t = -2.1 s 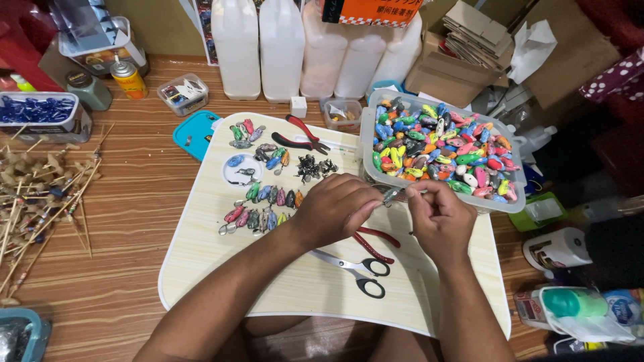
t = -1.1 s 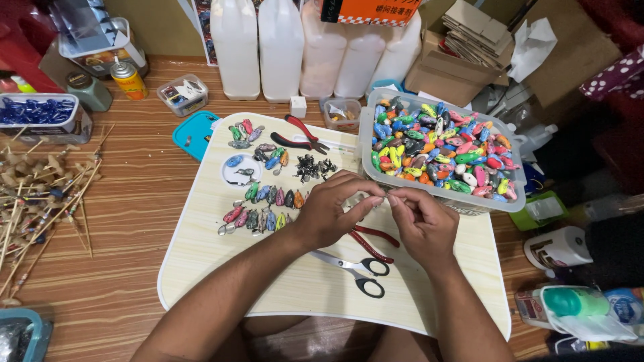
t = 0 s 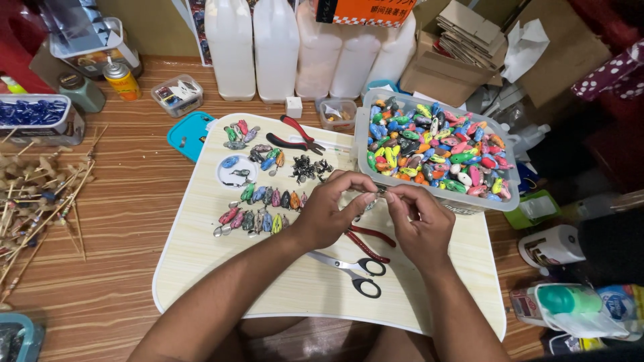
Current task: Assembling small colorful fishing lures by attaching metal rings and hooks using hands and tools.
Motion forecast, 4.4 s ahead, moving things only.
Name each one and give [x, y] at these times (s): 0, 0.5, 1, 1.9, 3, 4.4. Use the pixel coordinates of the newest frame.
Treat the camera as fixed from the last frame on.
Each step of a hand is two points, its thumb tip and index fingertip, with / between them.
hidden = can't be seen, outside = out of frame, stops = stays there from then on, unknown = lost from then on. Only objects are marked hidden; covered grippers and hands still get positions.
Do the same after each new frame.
gray-green fishing lure: [379, 194] [372, 191] [353, 178] [373, 206] [376, 198] [376, 199]
left hand: [372, 197]/[375, 190] [369, 203]/[359, 195] [348, 171]/[341, 166] [370, 202]/[380, 198] [372, 206]/[379, 191] [361, 199]/[372, 177]
right hand: [387, 191]/[388, 192] [387, 193]/[381, 188] [376, 208]/[373, 201] [381, 211]/[385, 202] [392, 207]/[394, 194] [376, 219]/[393, 208]

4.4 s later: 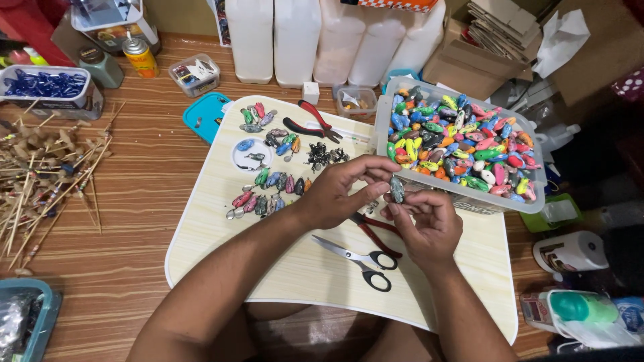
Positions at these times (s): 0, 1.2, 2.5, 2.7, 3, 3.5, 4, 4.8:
gray-green fishing lure: [396, 189] [400, 197] [394, 189] [395, 191] [396, 193] [394, 192] [393, 193] [383, 196]
left hand: [382, 189]/[394, 167] [388, 200]/[390, 186] [381, 192]/[386, 177] [381, 193]/[386, 179] [382, 195]/[386, 180] [380, 192]/[386, 179] [381, 196]/[388, 183] [361, 187]/[360, 186]
right hand: [394, 209]/[412, 199] [390, 205]/[398, 188] [395, 202]/[408, 189] [397, 203]/[409, 189] [397, 202]/[407, 186] [393, 202]/[402, 189] [390, 200]/[396, 183] [384, 203]/[383, 191]

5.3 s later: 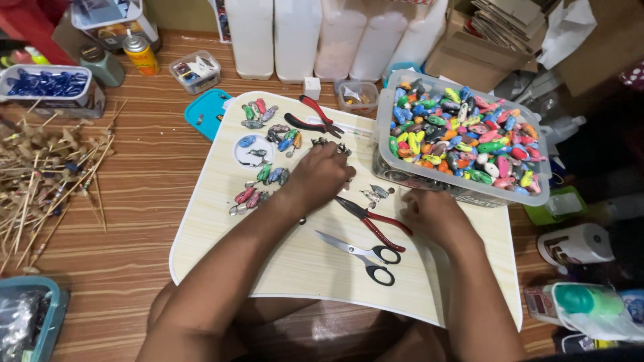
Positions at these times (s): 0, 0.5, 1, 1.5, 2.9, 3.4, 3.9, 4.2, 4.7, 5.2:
metal hook with thin wire: hidden hidden hidden hidden hidden [387, 182] [391, 166] [388, 163] [383, 165] [388, 179]
left hand: [347, 185]/[349, 174] [340, 159]/[339, 157] [338, 150]/[338, 145] [323, 137]/[323, 133] [368, 170]/[369, 171] [382, 186]/[386, 179] [379, 162]/[384, 151] [377, 164]/[381, 144] [375, 160]/[379, 146] [377, 173]/[380, 133]
right hand: [409, 219]/[405, 208] [403, 214]/[403, 205] [399, 203]/[402, 206] [399, 197]/[404, 198] [389, 186]/[390, 171] [389, 187]/[394, 176] [413, 177]/[403, 169] [440, 181]/[430, 178] [436, 200]/[429, 198] [404, 205]/[398, 203]

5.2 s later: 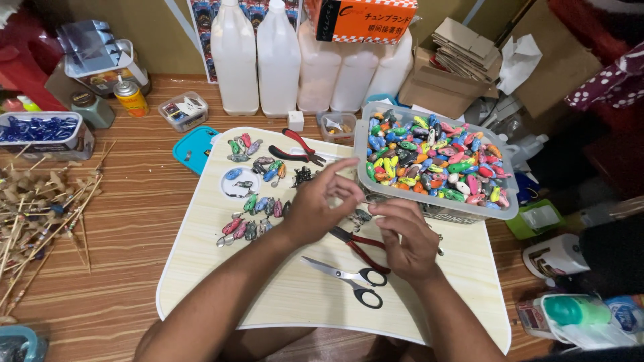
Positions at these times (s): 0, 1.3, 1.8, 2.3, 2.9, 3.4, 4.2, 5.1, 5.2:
metal hook with thin wire: [366, 201] [370, 206] [373, 202] [375, 195] [376, 193] [340, 177] [342, 162] [356, 174] [357, 175]
left hand: [356, 196]/[356, 160] [365, 206]/[370, 209] [370, 207]/[374, 204] [361, 194]/[366, 196] [359, 191]/[366, 190] [333, 167]/[341, 163] [334, 167]/[340, 163] [351, 181]/[356, 176] [351, 179]/[355, 175]
right hand: [382, 225]/[377, 223] [375, 210]/[375, 203] [379, 207]/[378, 200] [388, 199]/[388, 195] [398, 196]/[398, 192] [417, 179]/[423, 172] [393, 190]/[409, 160] [460, 187]/[462, 181] [461, 186]/[464, 180]

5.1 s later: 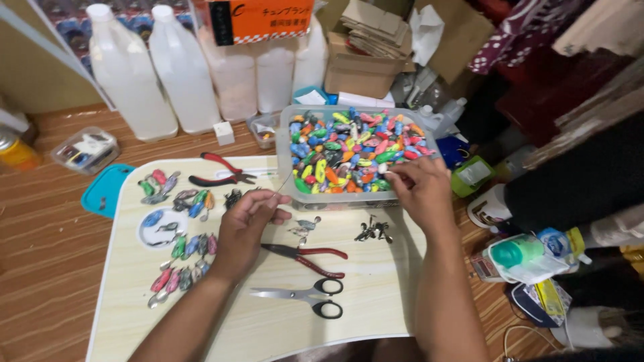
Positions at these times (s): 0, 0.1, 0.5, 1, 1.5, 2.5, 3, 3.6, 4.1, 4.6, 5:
white fishing lure: [383, 169] [385, 172] [390, 167] [355, 173] [331, 193] [245, 258] [257, 243] stops
left hand: [273, 202]/[278, 195] [272, 200]/[276, 194] [269, 198]/[275, 194] [277, 203]/[282, 199] [269, 204]/[274, 199] [129, 203]/[145, 191] [119, 211]/[134, 198] [132, 208]/[146, 200] [161, 210]/[172, 204] stops
right hand: [389, 177]/[389, 170] [388, 176]/[390, 170] [385, 170]/[388, 160] [353, 180]/[360, 164] [330, 205]/[332, 179] [249, 270]/[244, 246] [265, 259]/[260, 230] [269, 256]/[267, 229] [268, 254]/[263, 229] stops

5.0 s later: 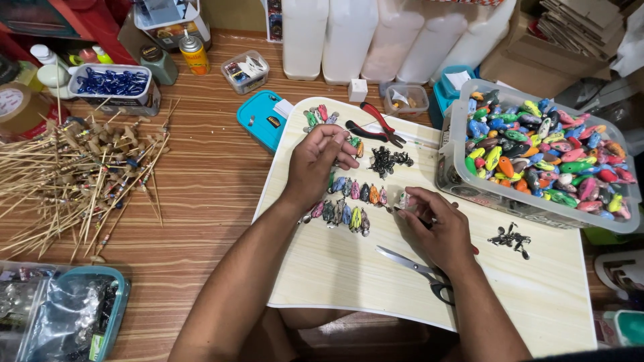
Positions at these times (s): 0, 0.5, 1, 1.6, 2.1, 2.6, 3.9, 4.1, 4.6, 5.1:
white fishing lure: [402, 200] [403, 200] [403, 201] [563, 164] [589, 169] [554, 165] [433, 205] stops
left hand: [338, 136]/[345, 135] [363, 164]/[369, 160] [365, 173]/[369, 167] [368, 118]/[376, 115] [410, 123]/[416, 121] [412, 130]/[418, 128] [418, 133]/[423, 130] stops
right hand: [403, 214]/[409, 191] [405, 215]/[412, 191] [405, 217]/[412, 193] [562, 174]/[571, 157] [586, 172]/[594, 167] [550, 168]/[557, 165] [439, 217]/[440, 205] [446, 217]/[447, 200] [446, 217]/[442, 200] [449, 220]/[439, 203]

